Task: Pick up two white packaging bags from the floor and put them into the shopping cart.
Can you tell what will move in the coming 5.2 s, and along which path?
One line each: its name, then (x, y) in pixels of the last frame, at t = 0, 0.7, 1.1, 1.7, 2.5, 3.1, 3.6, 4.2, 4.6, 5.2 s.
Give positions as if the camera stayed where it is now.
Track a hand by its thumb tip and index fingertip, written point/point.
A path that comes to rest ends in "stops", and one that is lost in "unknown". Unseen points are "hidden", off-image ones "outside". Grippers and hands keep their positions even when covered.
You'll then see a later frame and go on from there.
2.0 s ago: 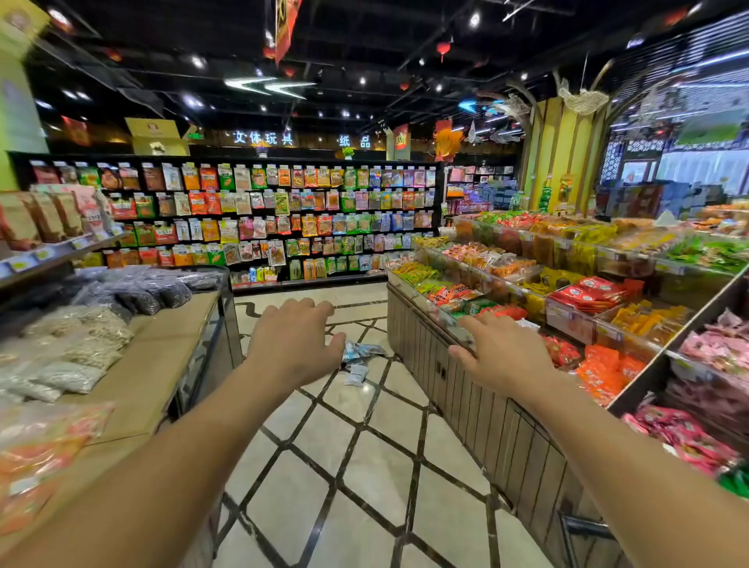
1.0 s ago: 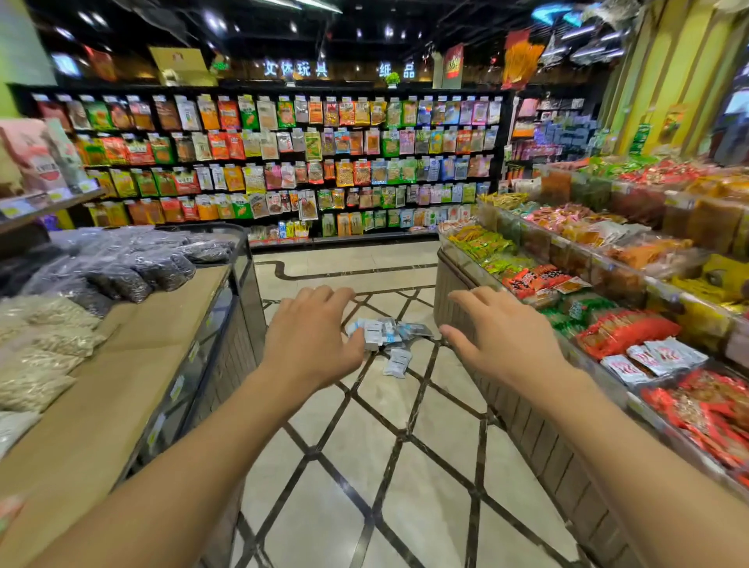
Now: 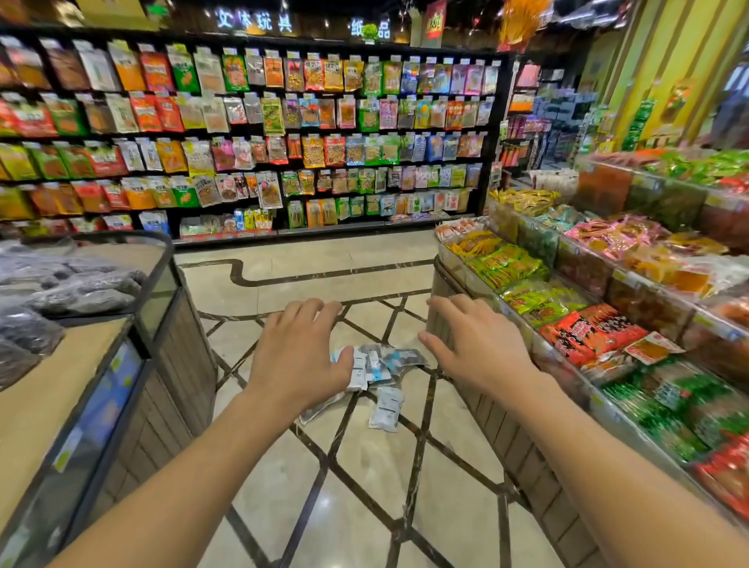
white packaging bag: (356, 370) (356, 370) (356, 370) (356, 370) (356, 370) (352, 369) (350, 363) (333, 249) (296, 184) (218, 187)
white packaging bag: (386, 409) (386, 409) (386, 409) (386, 409) (386, 409) (387, 407) (392, 362) (376, 248) (346, 187) (259, 179)
left hand: (350, 348)/(337, 307) (363, 260)/(355, 239) (363, 248)/(355, 242) (355, 279)/(350, 273) (359, 370)/(352, 365) (356, 368)/(336, 364) (352, 358)/(344, 361) (336, 246)/(328, 244) (299, 184)/(289, 179) (228, 183)/(204, 181)
right hand: (420, 330)/(429, 295) (399, 260)/(403, 245) (396, 253)/(402, 244) (382, 284)/(388, 274) (386, 395)/(391, 389) (382, 400)/(395, 407) (389, 358)/(398, 361) (374, 240)/(382, 244) (344, 179)/(350, 180) (253, 164)/(255, 163)

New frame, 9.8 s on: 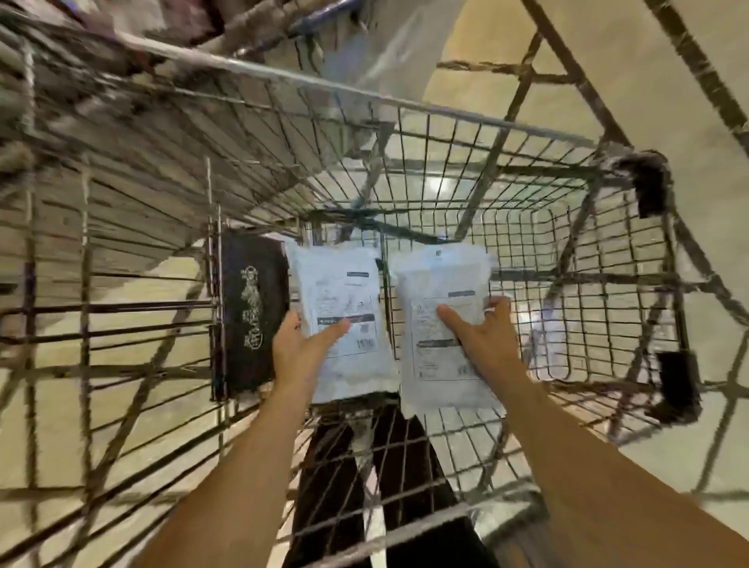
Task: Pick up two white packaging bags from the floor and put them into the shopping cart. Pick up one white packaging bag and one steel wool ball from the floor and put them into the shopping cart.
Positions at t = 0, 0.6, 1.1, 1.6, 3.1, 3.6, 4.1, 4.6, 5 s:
white packaging bag: (343, 322) (356, 325) (351, 317) (354, 385) hidden hidden hidden hidden hidden
white packaging bag: (445, 328) (428, 320) (429, 318) (452, 365) hidden hidden hidden hidden hidden
left hand: (350, 323)/(322, 308) (361, 332)/(341, 325) (370, 333)/(339, 318) (275, 277)/(243, 220) unknown
right hand: (440, 308)/(477, 304) (424, 316)/(450, 309) (429, 317)/(459, 304) (396, 237)/(400, 161) unknown

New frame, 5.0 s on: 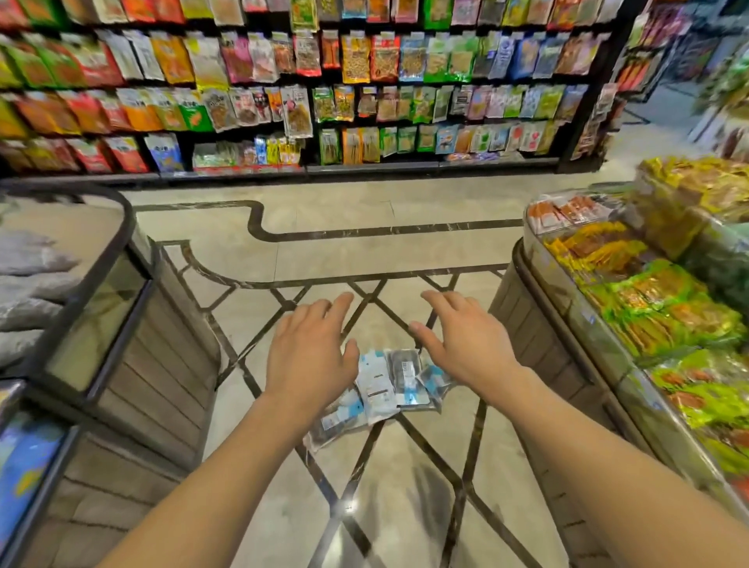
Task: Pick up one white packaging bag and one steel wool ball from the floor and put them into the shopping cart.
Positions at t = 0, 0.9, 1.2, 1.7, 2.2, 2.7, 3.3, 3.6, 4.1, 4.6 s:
white packaging bag: (376, 386) (376, 386) (376, 386) (376, 386) (372, 381) (369, 382) (347, 308) (313, 231) (222, 128) (47, 231)
clear pack of steel wool balls: (408, 378) (408, 378) (408, 378) (408, 378) (407, 376) (406, 372) (394, 312) (368, 236) (304, 121) (160, 176)
left hand: (353, 335)/(345, 285) (373, 289)/(370, 277) (370, 306)/(366, 297) (367, 382)/(363, 374) (380, 386)/(365, 374) (376, 385)/(364, 384) (349, 307)/(343, 305) (312, 227)/(307, 227) (222, 108)/(209, 125) (33, 181)/outside
right hand: (411, 321)/(424, 293) (408, 280)/(417, 268) (413, 309)/(418, 299) (408, 369)/(413, 358) (403, 371)/(419, 363) (398, 366)/(411, 361) (390, 295)/(395, 297) (363, 211)/(370, 218) (282, 83)/(299, 90) (109, 121)/(124, 135)

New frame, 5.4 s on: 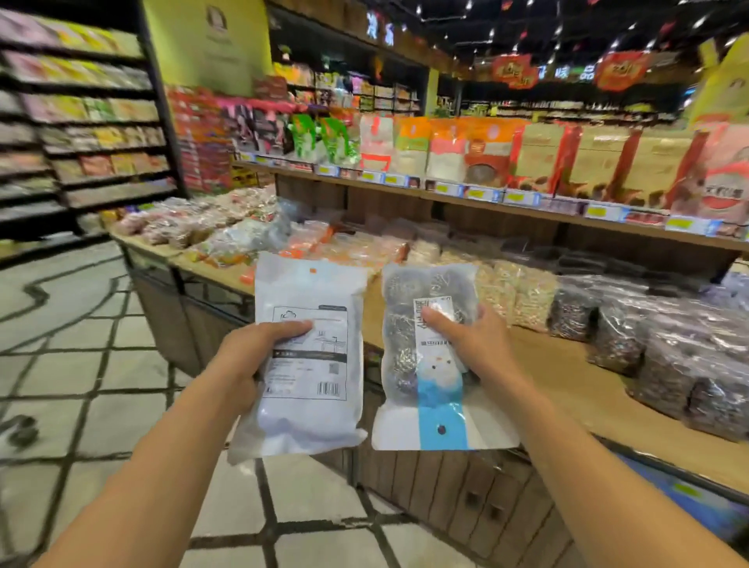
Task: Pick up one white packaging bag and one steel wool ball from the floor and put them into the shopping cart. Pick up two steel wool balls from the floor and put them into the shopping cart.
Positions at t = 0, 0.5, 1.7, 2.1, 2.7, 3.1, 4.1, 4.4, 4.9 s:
white packaging bag: (303, 357) (146, 298) outside outside outside outside outside outside outside
clear pack of steel wool balls: (435, 355) (254, 280) (52, 235) outside outside outside outside outside outside
left hand: (315, 328)/(312, 329) (150, 269)/(150, 276) outside outside outside outside outside outside outside
right hand: (417, 310)/(441, 311) (234, 247)/(257, 246) (21, 211)/(50, 219) outside outside outside outside outside outside

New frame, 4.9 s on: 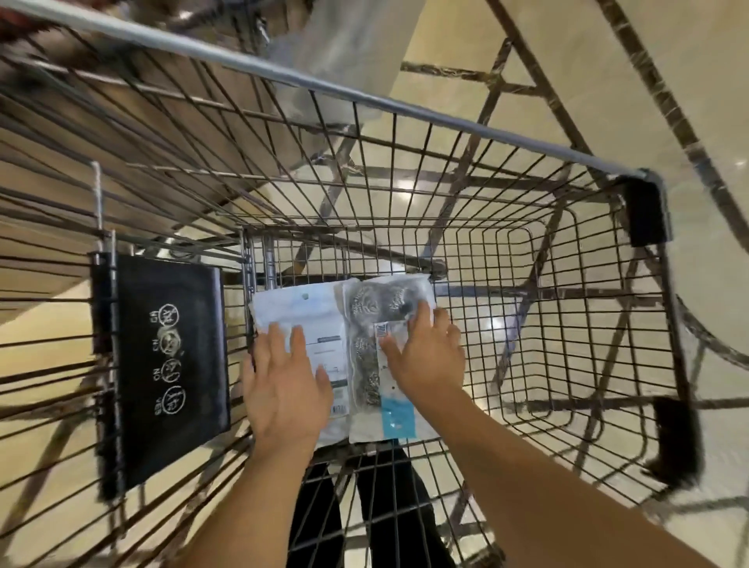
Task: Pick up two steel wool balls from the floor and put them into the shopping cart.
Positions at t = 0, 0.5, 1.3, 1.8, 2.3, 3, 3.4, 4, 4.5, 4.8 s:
right hand: (384, 335)/(423, 301) (292, 176)/outside unknown

